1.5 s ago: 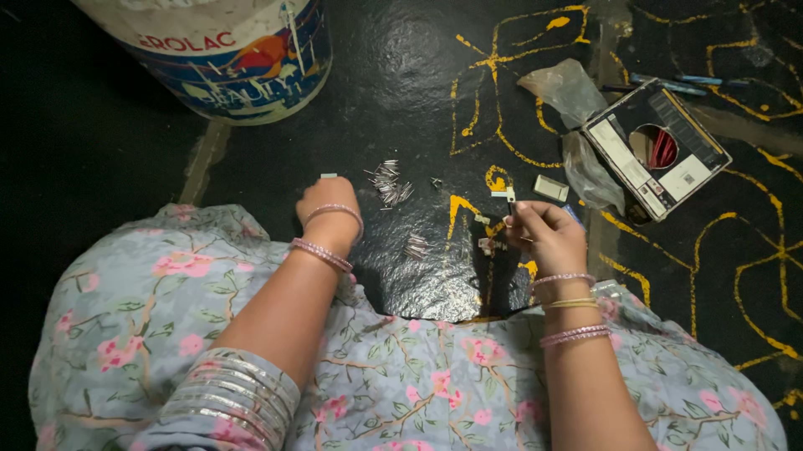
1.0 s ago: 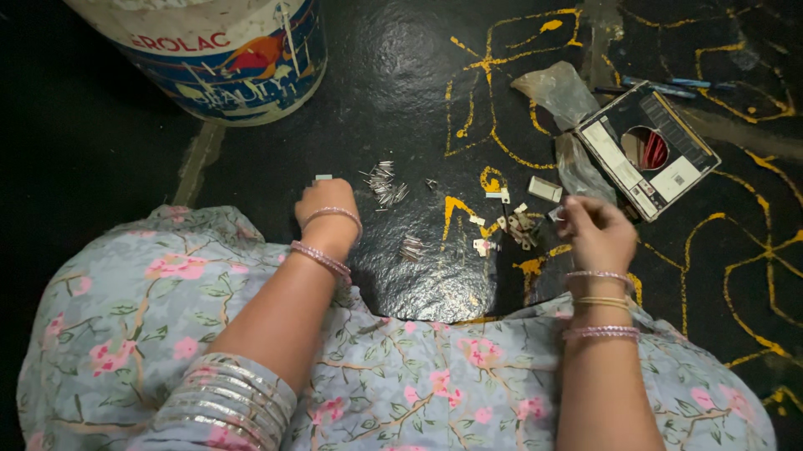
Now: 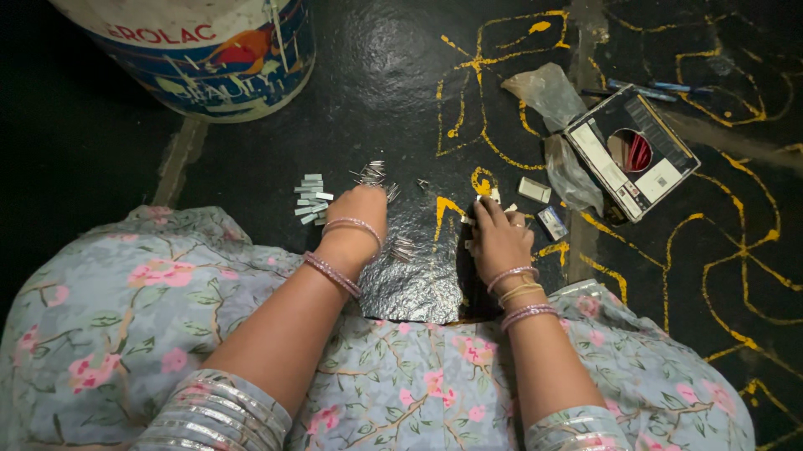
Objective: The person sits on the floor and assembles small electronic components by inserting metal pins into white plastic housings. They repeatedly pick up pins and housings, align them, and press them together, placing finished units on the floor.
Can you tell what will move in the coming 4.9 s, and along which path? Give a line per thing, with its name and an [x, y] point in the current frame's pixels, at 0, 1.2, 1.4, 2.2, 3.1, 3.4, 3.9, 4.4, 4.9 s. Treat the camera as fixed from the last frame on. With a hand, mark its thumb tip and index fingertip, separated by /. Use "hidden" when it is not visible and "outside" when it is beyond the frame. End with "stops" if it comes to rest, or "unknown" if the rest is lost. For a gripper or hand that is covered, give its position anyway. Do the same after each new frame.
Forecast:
small grey metal strip: [482, 198] [488, 198] [487, 199] [439, 213] [348, 157] [333, 166] [313, 179] [315, 176] [317, 172]
left hand: [371, 210]/[374, 209] [374, 217]/[381, 208] [376, 219]/[383, 205] [441, 225]/[439, 216] [340, 154]/[341, 156] [316, 171]/[314, 170] [308, 181]/[305, 184] [344, 192]/[342, 192] [403, 233]/[399, 232]
right hand: [474, 235]/[476, 203] [493, 203]/[486, 197] [493, 200]/[486, 196] [447, 222]/[449, 212] [461, 206]/[467, 207] [473, 199]/[479, 203] [485, 198]/[488, 202] [538, 193]/[539, 195] [552, 239]/[553, 229]

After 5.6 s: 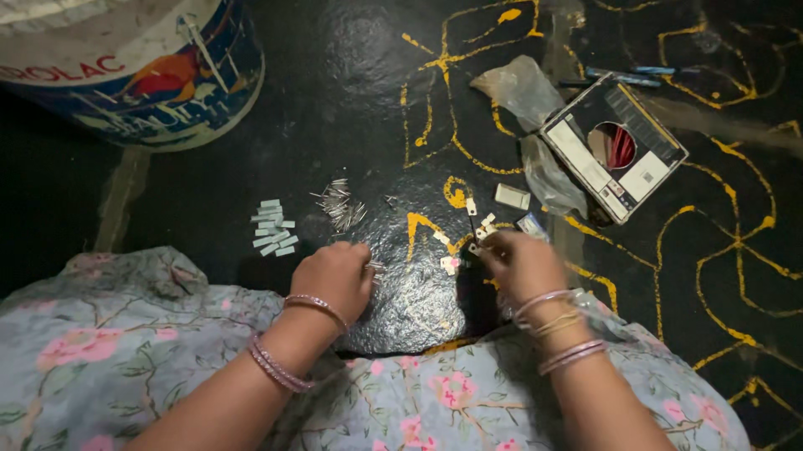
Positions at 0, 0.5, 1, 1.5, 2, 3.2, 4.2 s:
thin metal pin: hidden hidden hidden [397, 272] [397, 277] [421, 257] [402, 198]
left hand: [370, 268]/[361, 266] [374, 274]/[364, 271] [380, 284]/[378, 276] [389, 288]/[392, 286] [389, 284]/[393, 282] [384, 261]/[385, 256] [375, 248]/[375, 246]
right hand: [483, 255]/[485, 247] [434, 280]/[420, 268] [419, 287]/[416, 270] [402, 297]/[405, 284] [406, 291]/[408, 277] [431, 265]/[428, 253] [404, 192]/[408, 186]

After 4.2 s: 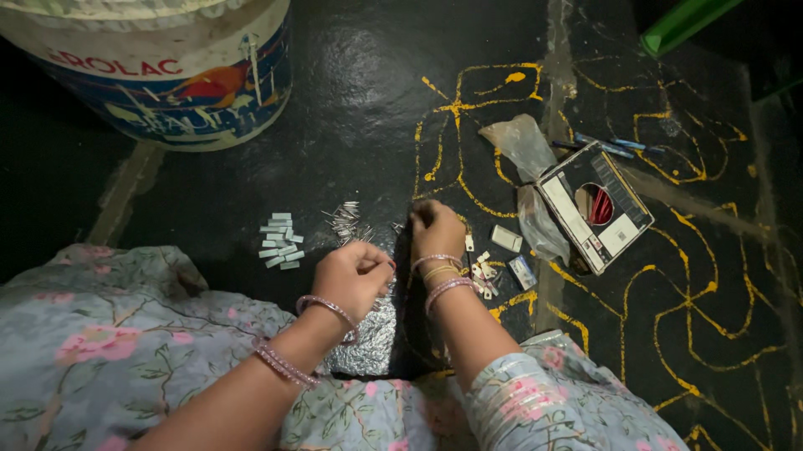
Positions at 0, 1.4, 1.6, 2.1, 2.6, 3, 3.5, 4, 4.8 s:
thin metal pin: hidden hidden hidden hidden [506, 260] [469, 275] [430, 282] [426, 288] [435, 274]
left hand: [389, 267]/[388, 265] [389, 276]/[390, 274] [392, 278]/[393, 275] [393, 277]/[393, 275] [397, 281]/[394, 278] [418, 289]/[424, 280] [420, 286]/[431, 275] [419, 288]/[426, 284] [408, 275]/[413, 278]
right hand: [414, 214]/[418, 208] [505, 284]/[508, 278] [504, 285]/[507, 277] [506, 287]/[508, 278] [508, 269]/[508, 256] [472, 290]/[476, 268] [441, 298]/[447, 276] [435, 301]/[441, 282] [452, 281]/[439, 275]

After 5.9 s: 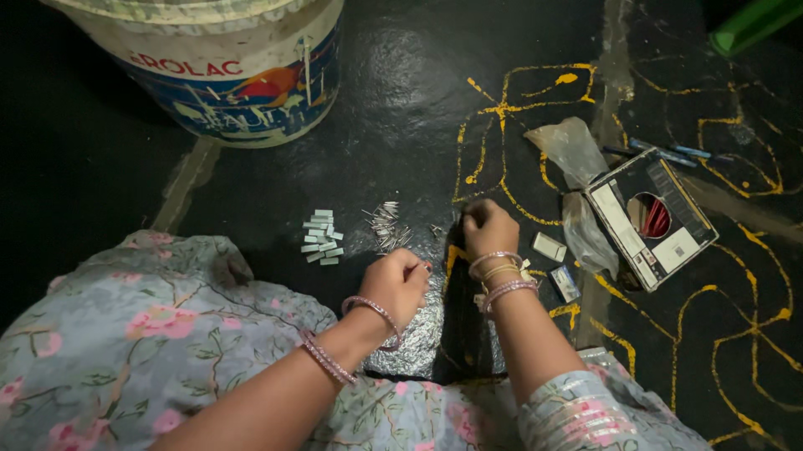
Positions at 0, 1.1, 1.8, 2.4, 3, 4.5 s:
thin metal pin: [463, 219] [452, 287] [455, 286] [468, 268] [440, 236] [442, 234]
left hand: [426, 267]/[427, 272] [447, 288]/[452, 281] [444, 289]/[448, 281] [433, 280]/[435, 276] stops
right hand: [469, 216]/[472, 210] [462, 300]/[465, 283] [468, 292]/[468, 281] [473, 275]/[479, 268] [444, 242]/[453, 242] [510, 273]/[519, 271]

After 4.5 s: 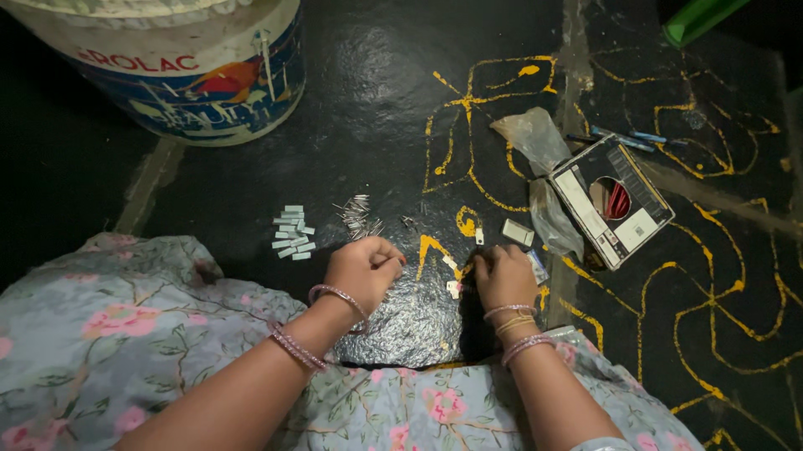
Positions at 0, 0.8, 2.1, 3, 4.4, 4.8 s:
right hand: [477, 258]/[486, 255] [415, 245]/[422, 241] [558, 244]/[560, 244] [459, 290]/[460, 279] [496, 248]/[495, 246] [502, 247]/[502, 244]

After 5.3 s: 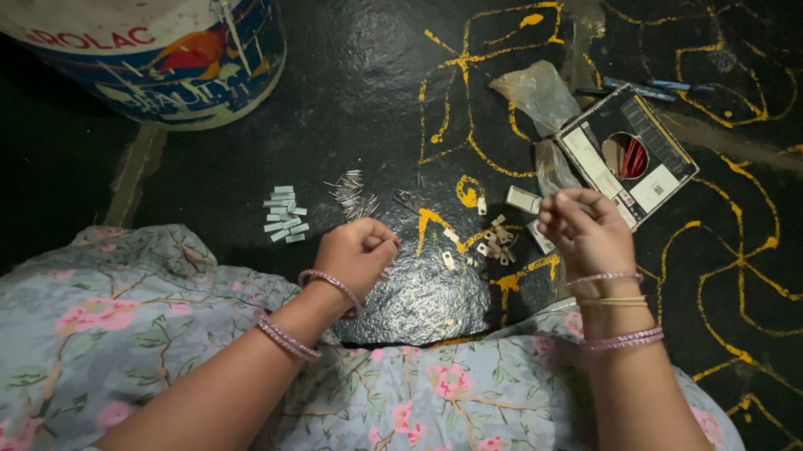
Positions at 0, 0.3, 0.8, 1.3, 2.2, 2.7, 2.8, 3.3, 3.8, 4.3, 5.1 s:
white notched flat piece: [540, 204] [516, 199] [488, 207] [429, 255] [431, 277] stops
white flat piece with hole: [448, 259] [448, 259] [448, 259] [448, 259] [448, 259] [440, 263] [439, 264] [432, 267] [437, 274] stops
left hand: [392, 247]/[393, 243] [394, 248]/[393, 244] [394, 246]/[394, 241] [418, 257]/[419, 258] [398, 247]/[395, 246] stops
right hand: [561, 198]/[562, 197] [530, 210]/[528, 201] [508, 218]/[512, 207] [442, 261]/[443, 243] [442, 275]/[446, 269] [445, 269]/[450, 258] [449, 271]/[450, 260] [437, 280]/[442, 276] [474, 258]/[472, 230] [457, 257]/[458, 245] [459, 229]/[465, 229]

